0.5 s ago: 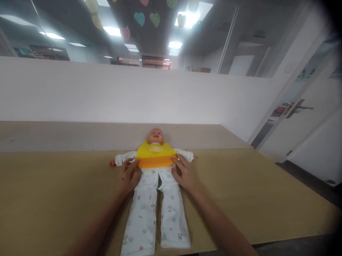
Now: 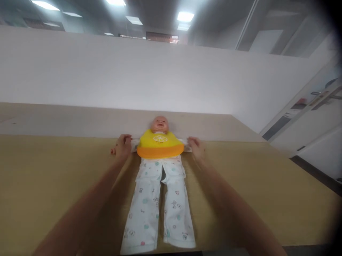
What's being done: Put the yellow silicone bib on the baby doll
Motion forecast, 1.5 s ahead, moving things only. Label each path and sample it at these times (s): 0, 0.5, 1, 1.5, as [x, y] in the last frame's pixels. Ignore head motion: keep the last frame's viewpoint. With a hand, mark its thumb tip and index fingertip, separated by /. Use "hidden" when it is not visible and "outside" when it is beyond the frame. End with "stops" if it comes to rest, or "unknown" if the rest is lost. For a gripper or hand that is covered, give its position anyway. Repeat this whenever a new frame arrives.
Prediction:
yellow silicone bib with orange pocket: [160, 144] [160, 144] [160, 146] [162, 188]
baby doll in white pajamas: [160, 168] [160, 168] [161, 171] [163, 217]
left hand: [128, 139]/[131, 138] [146, 123]/[148, 128] [150, 124]/[157, 129] [144, 142]/[150, 140]
right hand: [189, 140]/[188, 138] [172, 125]/[170, 129] [172, 127]/[167, 129] [176, 148]/[170, 148]

